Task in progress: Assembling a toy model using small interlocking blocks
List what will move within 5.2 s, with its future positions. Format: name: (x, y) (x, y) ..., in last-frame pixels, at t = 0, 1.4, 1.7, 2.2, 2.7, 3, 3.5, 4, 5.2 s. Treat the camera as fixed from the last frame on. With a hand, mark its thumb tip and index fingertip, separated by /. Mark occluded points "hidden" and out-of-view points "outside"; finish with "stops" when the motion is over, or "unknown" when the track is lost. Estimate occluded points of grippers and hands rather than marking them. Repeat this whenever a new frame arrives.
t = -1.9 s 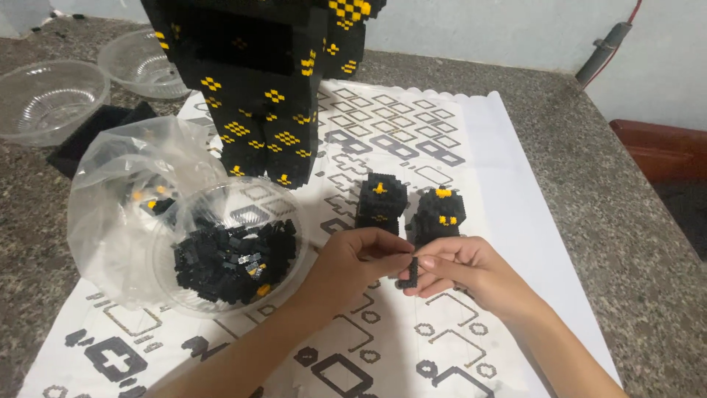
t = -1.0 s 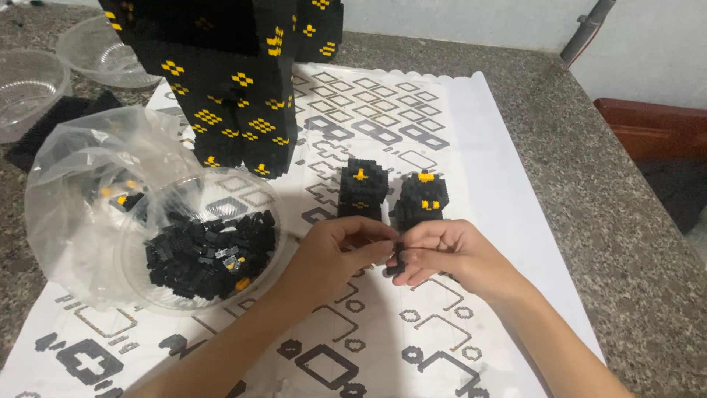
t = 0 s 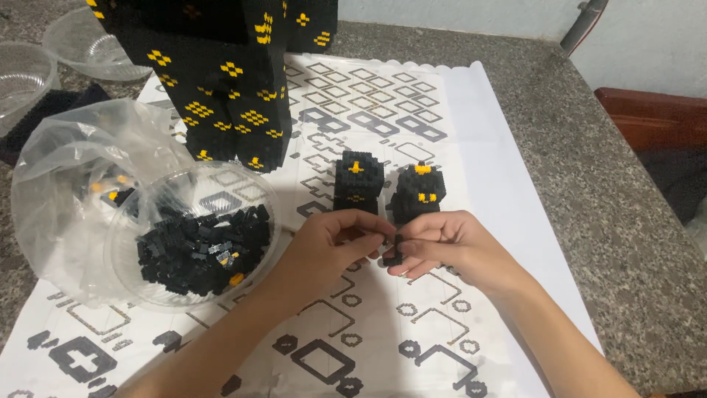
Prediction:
left hand: (378, 238)/(390, 228) (388, 242)/(393, 229) (387, 244)/(393, 230) (388, 243)/(394, 231) (387, 240)/(390, 228) (386, 239)/(389, 228) (382, 242)/(388, 234) (386, 264)/(394, 245) (392, 246)/(397, 232)
right hand: (403, 251)/(394, 248) (401, 253)/(388, 239) (399, 264)/(390, 240) (397, 264)/(389, 237) (399, 259)/(392, 244) (403, 249)/(395, 242) (407, 241)/(396, 239) (409, 240)/(398, 237) (407, 250)/(397, 226)

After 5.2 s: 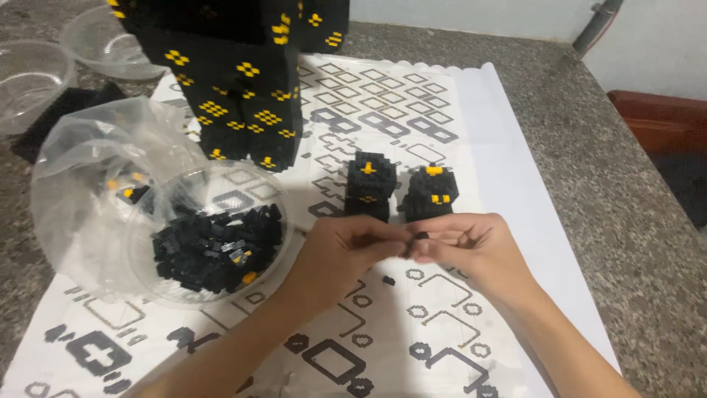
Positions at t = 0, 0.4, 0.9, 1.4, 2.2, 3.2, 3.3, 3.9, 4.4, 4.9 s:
small black block assembly: (415, 242) (406, 241) (409, 238) (407, 236) (406, 235) (408, 260) (408, 263) (399, 268) (396, 263) (397, 261)
left hand: (405, 247)/(410, 233) (392, 233)/(397, 221) (395, 239)/(397, 229) (395, 237)/(396, 223) (394, 233)/(396, 222) (395, 253)/(401, 247) (397, 253)/(401, 248) (395, 247)/(403, 237) (391, 247)/(401, 238) (388, 249)/(399, 239)
right hand: (419, 252)/(409, 228) (420, 241)/(401, 224) (426, 235)/(409, 223) (424, 232)/(410, 218) (426, 234)/(410, 222) (413, 275)/(401, 248) (411, 278)/(399, 251) (397, 283)/(390, 254) (398, 273)/(391, 252) (400, 268)/(397, 248)

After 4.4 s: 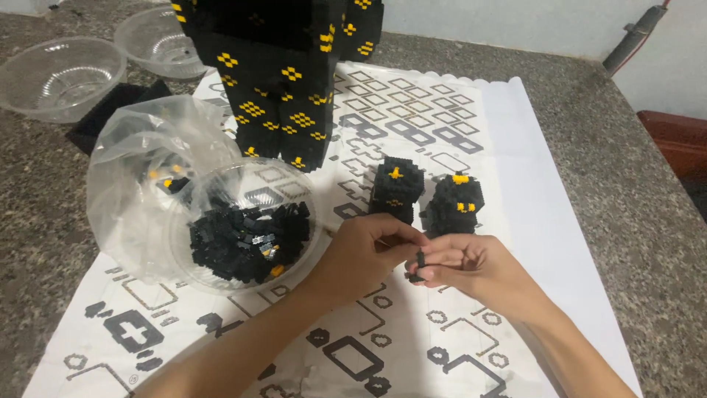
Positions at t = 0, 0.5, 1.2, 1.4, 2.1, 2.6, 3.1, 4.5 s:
right hand: (420, 277)/(414, 256) (423, 272)/(419, 252) (425, 264)/(423, 255) (429, 264)/(424, 255) (427, 266)/(418, 251) stops

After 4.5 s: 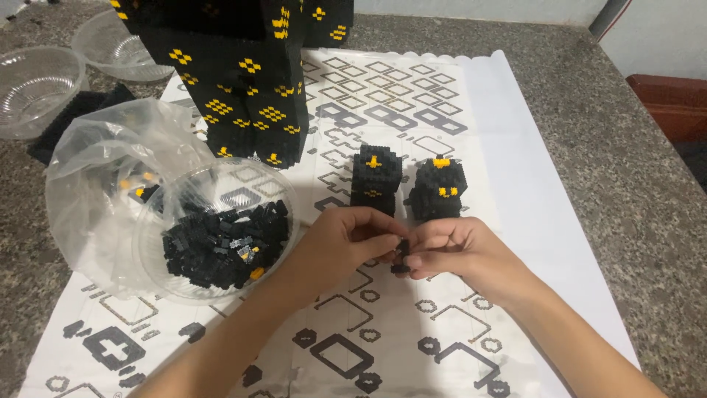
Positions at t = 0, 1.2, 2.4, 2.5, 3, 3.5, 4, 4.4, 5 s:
small black block assembly: (401, 258) (402, 257) (406, 267) stops
white plastic hammer-shaped tool: hidden hidden (398, 244) (402, 246) (409, 265) (412, 249) (402, 254) hidden hidden
left hand: (398, 241)/(404, 234) (398, 239)/(405, 232) (389, 245)/(397, 247) (392, 252)/(390, 263) (394, 264)/(407, 267) (398, 256)/(413, 242) (396, 257)/(404, 247) (382, 243)/(393, 235) (396, 262)/(395, 252)
right hand: (411, 262)/(403, 252) (409, 264)/(401, 252) (413, 263)/(406, 263) (415, 262)/(414, 262) (422, 269)/(417, 258) (423, 265)/(420, 259) (421, 268)/(419, 260) (419, 266)/(417, 259) (425, 270)/(413, 259)

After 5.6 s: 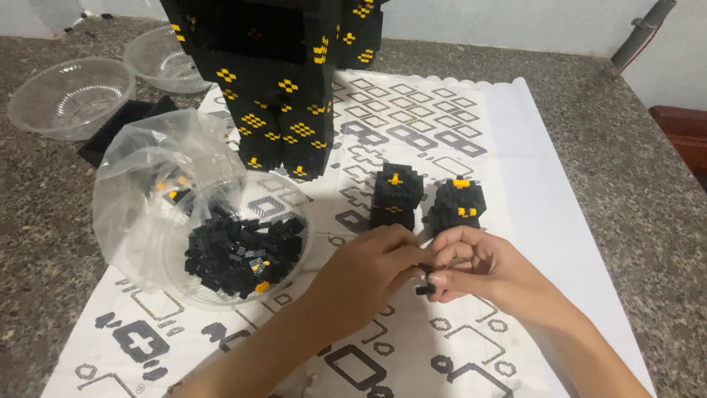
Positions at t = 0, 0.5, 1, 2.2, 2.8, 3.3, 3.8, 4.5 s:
small black block assembly: (426, 280) (424, 265) (427, 260) (427, 259) (427, 260) (427, 261) (425, 260) (415, 266)
left hand: (417, 268)/(430, 260) (259, 230)/(271, 226) (216, 241)/(245, 240) (203, 233)/(234, 225) (215, 229)/(243, 226) (224, 220)/(243, 221) (221, 225)/(243, 219) (224, 224)/(242, 227)
right hand: (434, 278)/(429, 255) (431, 264)/(437, 271) (435, 260)/(441, 267) (436, 258)/(431, 255) (436, 259)/(431, 258) (434, 259)/(433, 264) (432, 260)/(435, 264) (425, 263)/(417, 260)

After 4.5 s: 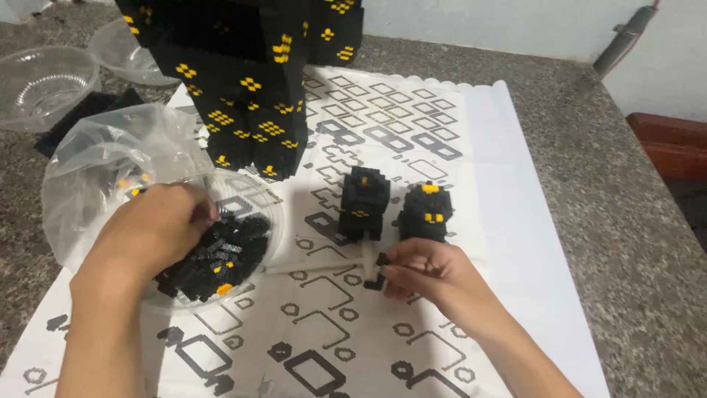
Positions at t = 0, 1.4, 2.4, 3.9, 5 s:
left hand: (186, 225)/(206, 229) (181, 239)/(209, 233) (196, 236)/(213, 229) (207, 250)/(225, 238) (228, 235)/(253, 235)

